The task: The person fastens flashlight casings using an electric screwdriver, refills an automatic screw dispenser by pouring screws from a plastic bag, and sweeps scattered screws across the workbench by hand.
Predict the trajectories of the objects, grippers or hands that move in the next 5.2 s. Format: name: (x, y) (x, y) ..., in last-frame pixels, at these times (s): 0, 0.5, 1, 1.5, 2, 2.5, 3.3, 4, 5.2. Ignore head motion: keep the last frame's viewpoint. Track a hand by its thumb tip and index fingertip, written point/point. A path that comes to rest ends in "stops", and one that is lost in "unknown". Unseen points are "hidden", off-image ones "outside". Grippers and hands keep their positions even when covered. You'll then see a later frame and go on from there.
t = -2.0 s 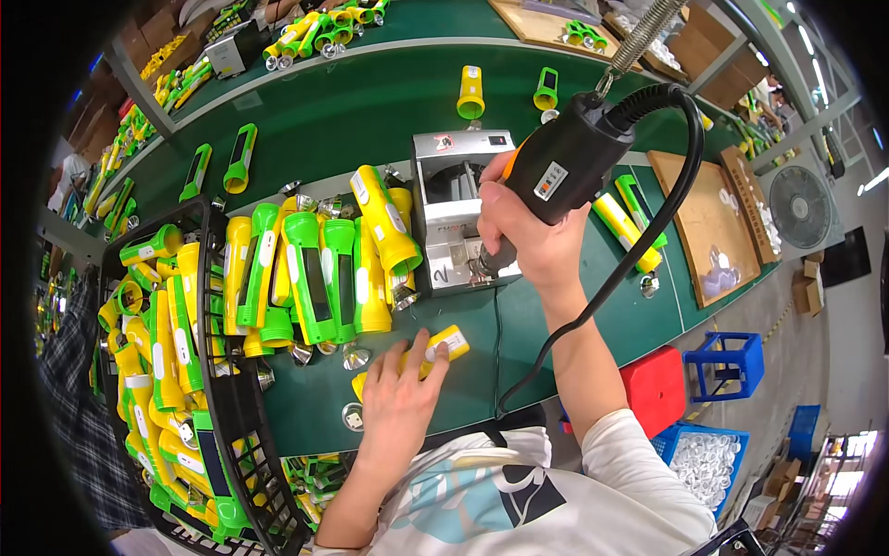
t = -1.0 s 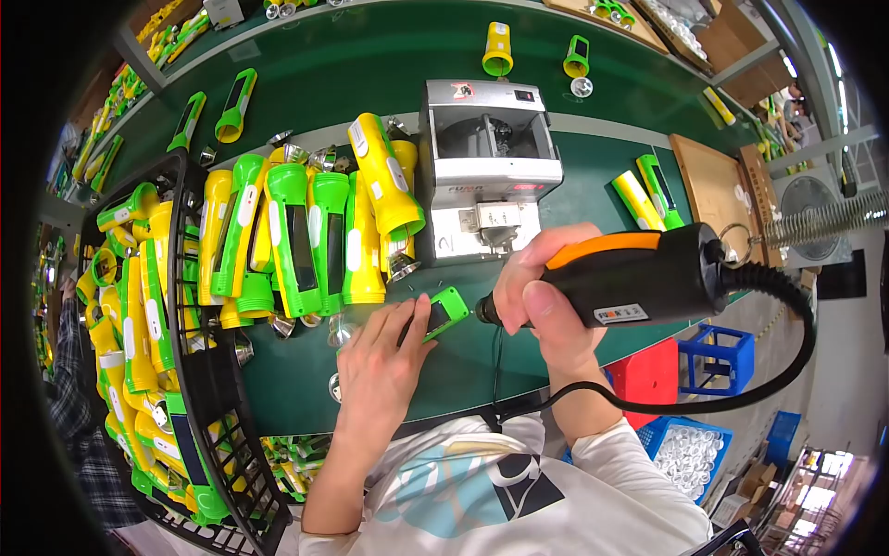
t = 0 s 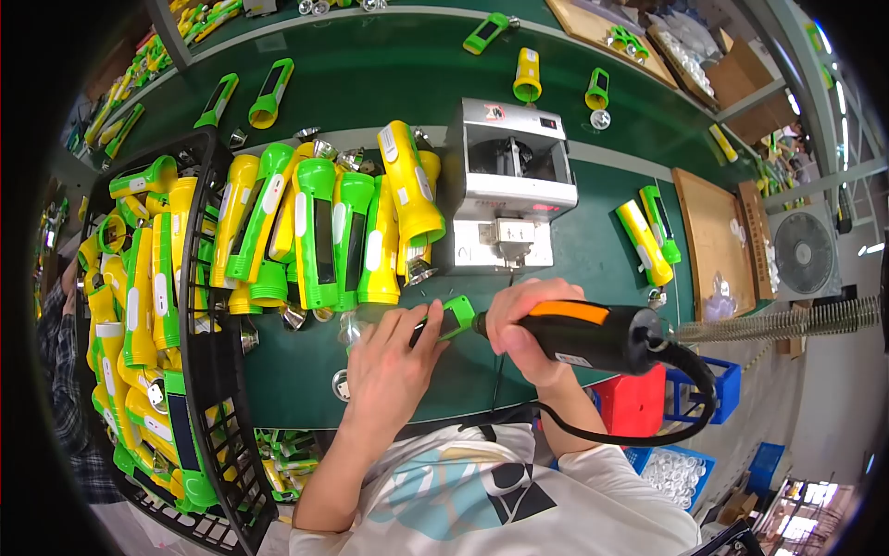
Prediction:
black and orange electric screwdriver: (572, 334) (648, 271) (626, 167) (590, 144) (574, 220) (553, 241) (664, 282) (629, 170) (547, 348)
green and yellow flashlight: (414, 334) (414, 329) (415, 331) (414, 333) (413, 334) (411, 333) (445, 336) (458, 329) (450, 329)
left hand: (440, 349)/(438, 308) (438, 343)/(436, 305) (438, 344)/(436, 306) (438, 345)/(437, 307) (439, 347)/(436, 307) (440, 346)/(437, 307) (471, 355)/(472, 313) (429, 362)/(427, 320) (442, 347)/(443, 307)
right hand: (491, 335)/(507, 306) (632, 260)/(623, 217) (551, 156)/(558, 152) (527, 136)/(532, 131) (490, 225)/(494, 207) (469, 243)/(482, 233) (642, 267)/(636, 225) (564, 156)/(569, 143) (458, 348)/(474, 327)

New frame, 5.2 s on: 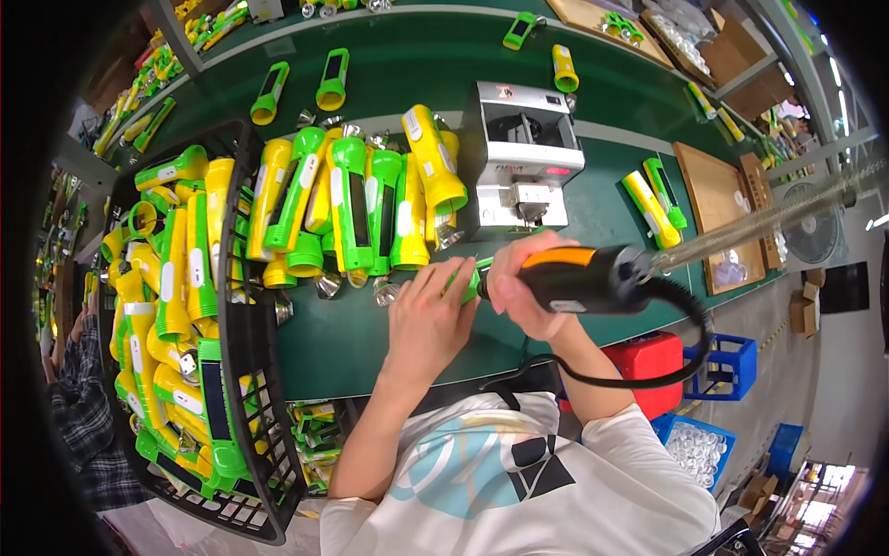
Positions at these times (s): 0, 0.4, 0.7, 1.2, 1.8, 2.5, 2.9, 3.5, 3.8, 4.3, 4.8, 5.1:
black and orange electric screwdriver: (569, 281) (598, 271) (670, 209) (663, 203) (654, 188) (683, 213) (687, 207) (662, 195) (632, 133) (594, 198) (574, 206) (564, 210)
green and yellow flashlight: (479, 281) (484, 277) (496, 267) (497, 264) (498, 263) (505, 246) (524, 234) (506, 255) (499, 261) (483, 271) stops
left hand: (471, 304)/(471, 264) (476, 300)/(472, 263) (475, 298)/(475, 260) (477, 296)/(473, 259) (476, 294)/(472, 255) (509, 267)/(516, 232) (513, 177)/(516, 157) (480, 282)/(477, 262) (477, 292)/(471, 258) (476, 295)/(456, 235) (476, 295)/(453, 239) (477, 296)/(446, 235)
right hand: (491, 286)/(504, 266) (533, 279)/(547, 245) (638, 194)/(631, 166) (622, 195)/(626, 162) (604, 172)/(612, 152) (672, 219)/(652, 183) (669, 205)/(653, 172) (600, 175)/(603, 157) (568, 129)/(569, 121) (510, 204)/(517, 175) (493, 211)/(511, 181) (473, 228)/(492, 193)

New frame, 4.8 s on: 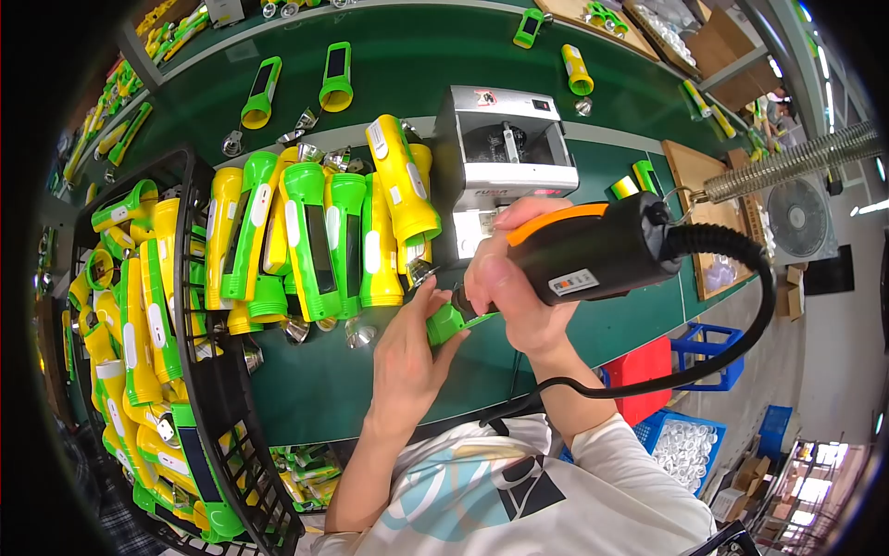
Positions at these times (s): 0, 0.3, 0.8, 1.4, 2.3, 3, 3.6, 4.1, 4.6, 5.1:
black and orange electric screwdriver: (576, 256) (564, 260) (558, 286) (563, 289) (717, 273) (689, 237) (629, 208) (642, 278) (619, 292) (698, 276)
green and yellow flashlight: (460, 314) (458, 314) (456, 315) (460, 321) (480, 48) (566, 60) stops
green and yellow flashlight: (336, 76) (336, 76) (336, 76) (336, 76) (336, 76) (384, 277) (426, 331) (443, 317) stops
left hand: (458, 333)/(430, 277) (459, 334)/(421, 274) (458, 331)/(424, 269) (458, 340)/(444, 291) (478, 57)/(472, 39) (382, 327)/(409, 225) (461, 347)/(466, 309) (475, 330)/(481, 298) stops
right hand: (477, 264)/(499, 224) (453, 284)/(475, 238) (452, 301)/(474, 254) (472, 302)/(501, 264) (680, 272)/(683, 241) (640, 230)/(650, 180) (552, 207)/(563, 188) (563, 277)/(579, 245) (537, 295)/(555, 268) (678, 275)/(662, 224)

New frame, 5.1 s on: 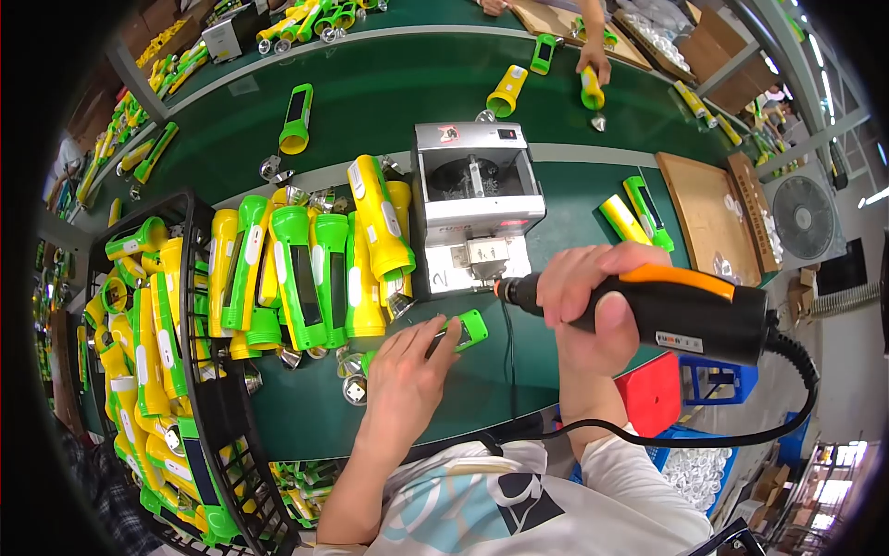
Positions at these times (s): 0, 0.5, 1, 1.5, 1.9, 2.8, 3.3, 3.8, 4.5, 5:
black and orange electric screwdriver: (642, 309) (624, 286) (568, 166) (592, 275) (574, 276) (650, 285) (636, 272) (576, 166) (576, 327) (557, 355)
green and yellow flashlight: (426, 346) (427, 346) (429, 345) (428, 346) (428, 345) (450, 341) (459, 337) stops
right hand: (612, 309)/(604, 253) (563, 289)/(577, 241) (486, 183)/(493, 177) (514, 276)/(522, 246) (490, 277)/(506, 255) (592, 284)/(590, 229) (565, 272)/(567, 216) (484, 186)/(494, 188) (483, 350)/(485, 312) (458, 363)/(476, 348)

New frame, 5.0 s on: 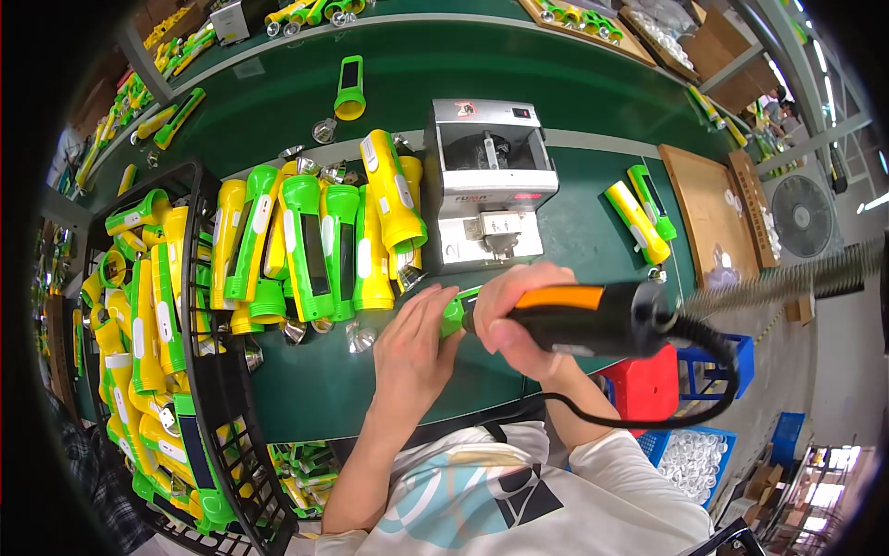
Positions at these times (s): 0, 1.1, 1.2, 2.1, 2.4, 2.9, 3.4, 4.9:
black and orange electric screwdriver: (576, 318) (659, 229) (655, 232) (627, 187) (617, 207) (562, 248) (529, 276) (694, 274)
green and yellow flashlight: (468, 309) (482, 300) (481, 299) (481, 300) (478, 302) (465, 310) (457, 310) (366, 41)
green and yellow flashlight: (350, 88) (350, 88) (350, 88) (350, 88) (350, 88) (350, 88) (350, 88) (401, 71)
left hand: (456, 333)/(454, 292) (460, 328)/(454, 289) (461, 328)/(453, 290) (461, 329)/(453, 289) (460, 330)/(454, 287) (457, 333)/(450, 281) (461, 334)/(446, 276) (409, 61)/(379, 47)
right hand: (478, 325)/(495, 312) (594, 230)/(593, 187) (577, 234)/(585, 188) (524, 192)/(537, 161) (526, 219)/(531, 192) (464, 266)/(474, 228) (449, 276)/(473, 248) (645, 258)/(668, 227)

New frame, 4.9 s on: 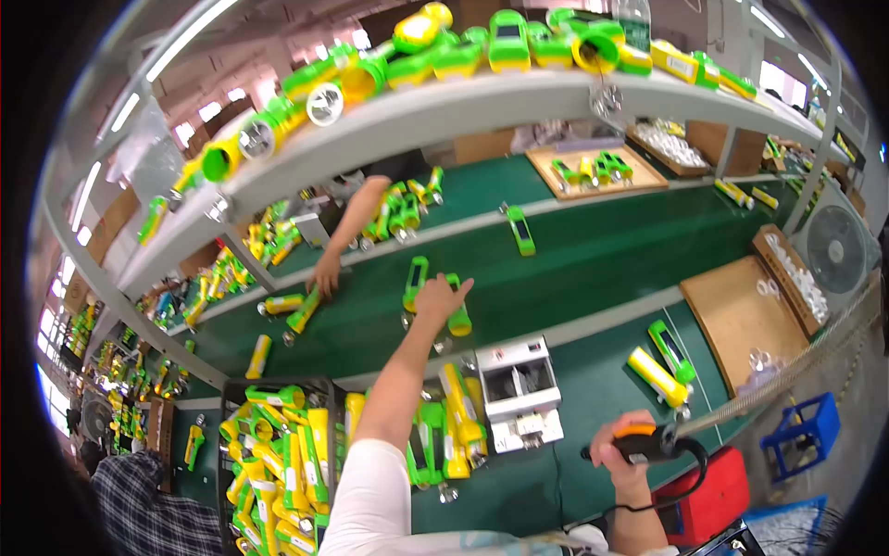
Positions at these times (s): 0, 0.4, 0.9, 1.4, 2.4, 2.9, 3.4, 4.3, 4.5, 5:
black and orange electric screwdriver: (636, 446) (617, 440) (588, 439) (574, 439) (590, 464) (579, 472) (578, 446) (573, 445) (571, 441) (565, 440)
green and yellow flashlight: (456, 304) (417, 342) (478, 510) (493, 491) (501, 477) stops
left hand: (461, 288)/(437, 277) (426, 374)/(405, 330) (475, 524)/(480, 491) (492, 503)/(491, 474) (504, 486)/(512, 464) (504, 488)/(512, 464) stops
right hand: (595, 447)/(616, 420) (577, 442)/(591, 416) (548, 443)/(559, 417) (545, 447)/(552, 420) (543, 466)/(550, 449) (535, 474)/(541, 461) (547, 452)/(554, 426) (542, 451)/(550, 427) (545, 451)/(551, 425) (538, 446)/(544, 421)

